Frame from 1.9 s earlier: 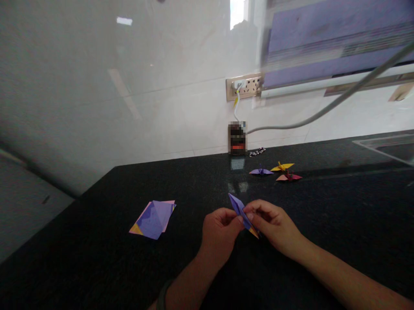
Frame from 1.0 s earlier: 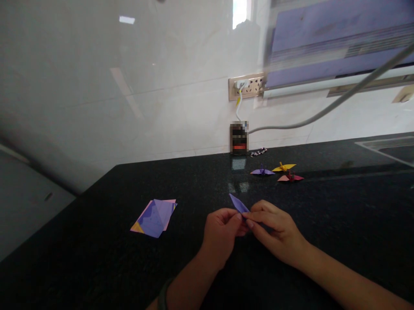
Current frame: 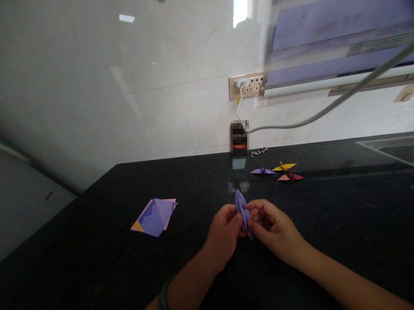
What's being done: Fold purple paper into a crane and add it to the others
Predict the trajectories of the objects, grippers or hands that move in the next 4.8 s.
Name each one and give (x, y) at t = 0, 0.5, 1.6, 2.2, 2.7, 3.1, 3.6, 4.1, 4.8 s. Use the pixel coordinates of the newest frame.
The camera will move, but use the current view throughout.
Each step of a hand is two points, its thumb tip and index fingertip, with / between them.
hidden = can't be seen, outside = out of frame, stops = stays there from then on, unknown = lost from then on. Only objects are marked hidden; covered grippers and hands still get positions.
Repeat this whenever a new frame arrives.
folded purple origami paper: (244, 213) (244, 214) (243, 213) (249, 212) (250, 214) (251, 215) (252, 216) (252, 220) (242, 215)
left hand: (245, 212)/(249, 212) (244, 210)/(249, 215) (242, 212)/(244, 216) (240, 216)/(246, 216) (242, 218)/(246, 222) (250, 224)/(255, 225) (248, 220)/(253, 228) (253, 221)/(256, 230) (239, 207)/(242, 220)
right hand: (248, 222)/(246, 210) (248, 217)/(248, 212) (246, 219)/(250, 216) (248, 216)/(247, 214) (248, 213)/(247, 214) (251, 211)/(252, 216) (252, 211)/(253, 217) (250, 213)/(253, 224) (244, 222)/(246, 227)

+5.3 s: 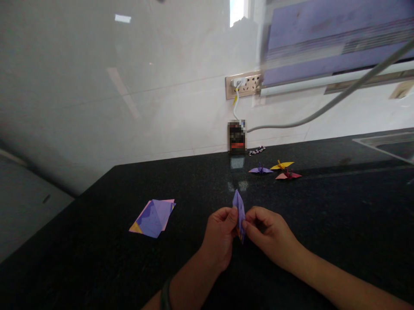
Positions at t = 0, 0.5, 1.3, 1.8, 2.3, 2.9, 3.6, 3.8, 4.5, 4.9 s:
folded purple origami paper: (240, 214) (234, 210) (233, 210) (234, 208) (234, 204) (238, 208) (240, 208) (238, 208) stops
left hand: (238, 207)/(241, 220) (231, 202)/(235, 215) (230, 204)/(234, 217) (234, 205)/(236, 216) (236, 206)/(238, 205) (244, 213)/(246, 214) (246, 215)/(251, 215) (245, 215)/(249, 217) (238, 207)/(240, 216) (239, 207)/(240, 219)
right hand: (246, 224)/(246, 231) (240, 230)/(242, 237) (242, 233)/(244, 241) (243, 221)/(243, 232) (249, 214)/(250, 223) (251, 216)/(246, 214) (252, 218)/(246, 219) (251, 215)/(247, 223) (247, 217)/(244, 221) (249, 227)/(244, 230)

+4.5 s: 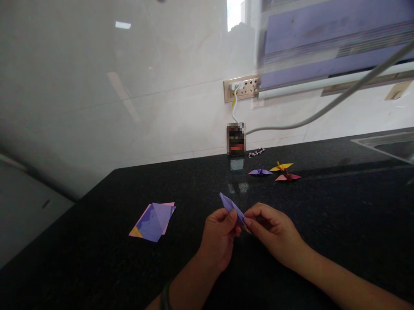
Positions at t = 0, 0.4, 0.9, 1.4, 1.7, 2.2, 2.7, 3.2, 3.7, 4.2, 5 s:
left hand: (238, 210)/(239, 219) (238, 210)/(239, 222) (236, 210)/(235, 222) (237, 210)/(237, 218) (239, 213)/(240, 224) (242, 214)/(245, 215) (243, 213)/(248, 216) (244, 216)/(247, 215) (244, 214)/(249, 218) (243, 215)/(248, 218) (239, 215)/(227, 201)
right hand: (247, 220)/(244, 224) (249, 230)/(244, 233) (245, 227)/(245, 232) (242, 227)/(243, 232) (244, 223)/(243, 229) (248, 222)/(246, 229) (251, 219)/(247, 226) (248, 220)/(246, 221) (249, 220)/(247, 227) (249, 223)/(247, 231) (256, 213)/(255, 212)

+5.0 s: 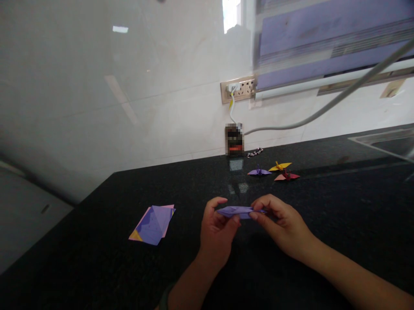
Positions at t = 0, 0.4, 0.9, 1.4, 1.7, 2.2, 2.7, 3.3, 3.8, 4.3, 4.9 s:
folded purple origami paper: (239, 212) (241, 215) (243, 217) (242, 217) (242, 217) (242, 217) (239, 214) (232, 213) (231, 209) (238, 213) (243, 209)
left hand: (238, 217)/(225, 202) (240, 222)/(237, 215) (241, 224)/(243, 222) (245, 222)/(240, 215) (248, 222)/(242, 214) (240, 215)/(239, 219) (224, 203)/(232, 214) (228, 208)/(231, 220) (228, 207)/(230, 207) (241, 218)/(242, 216) (242, 225)/(244, 211)
right hand: (255, 214)/(254, 213) (253, 215)/(249, 216) (250, 220)/(250, 220) (248, 219)/(248, 221) (250, 217)/(252, 223) (245, 222)/(249, 227) (247, 218)/(253, 229) (239, 231)/(244, 247) (248, 223)/(241, 221) (252, 221)/(248, 225) (257, 215)/(246, 211)

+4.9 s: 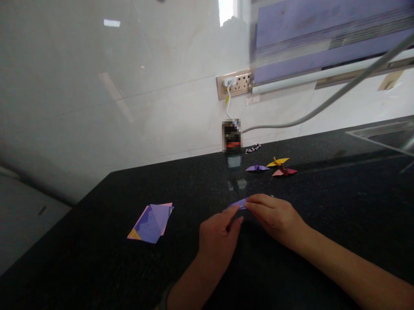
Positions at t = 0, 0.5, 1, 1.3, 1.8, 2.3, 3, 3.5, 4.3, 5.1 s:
folded purple origami paper: (240, 205) (240, 221) (238, 219) (240, 220) (239, 220) (236, 225) (235, 226) (234, 225) (237, 226) (240, 225)
left hand: (239, 220)/(241, 207) (236, 227)/(245, 230) (234, 227)/(242, 225) (235, 222)/(241, 223) (241, 222)/(239, 221) (241, 227)/(243, 225) (242, 228)/(242, 225) (245, 228)/(242, 224) (242, 228)/(244, 228) (245, 229)/(244, 227)
right hand: (254, 211)/(243, 207) (251, 226)/(244, 227) (248, 221)/(243, 222) (247, 218)/(245, 222) (248, 216)/(245, 221) (252, 225)/(244, 220) (251, 226)/(244, 222) (250, 227)/(242, 222) (252, 224)/(249, 229) (251, 223)/(245, 221)

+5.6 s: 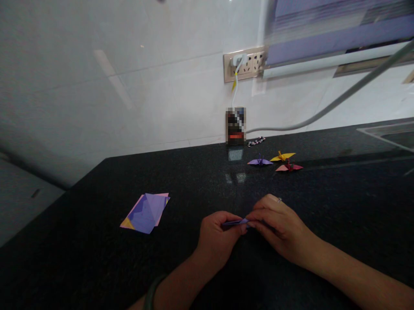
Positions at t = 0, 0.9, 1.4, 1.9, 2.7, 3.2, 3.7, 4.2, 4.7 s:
left hand: (246, 227)/(245, 224) (245, 228)/(244, 223) (246, 228)/(245, 224) (246, 229)/(245, 225) (245, 230)/(246, 226) (248, 230)/(247, 228) (249, 232)/(249, 229) (249, 234)/(250, 233) (250, 228)/(245, 224)
right hand: (255, 223)/(247, 222) (254, 226)/(246, 225) (254, 224)/(246, 224) (254, 224)/(247, 225) (255, 227)/(247, 229) (253, 226)/(247, 228) (252, 228)/(246, 230) (251, 230)/(246, 234) (260, 224)/(257, 224)

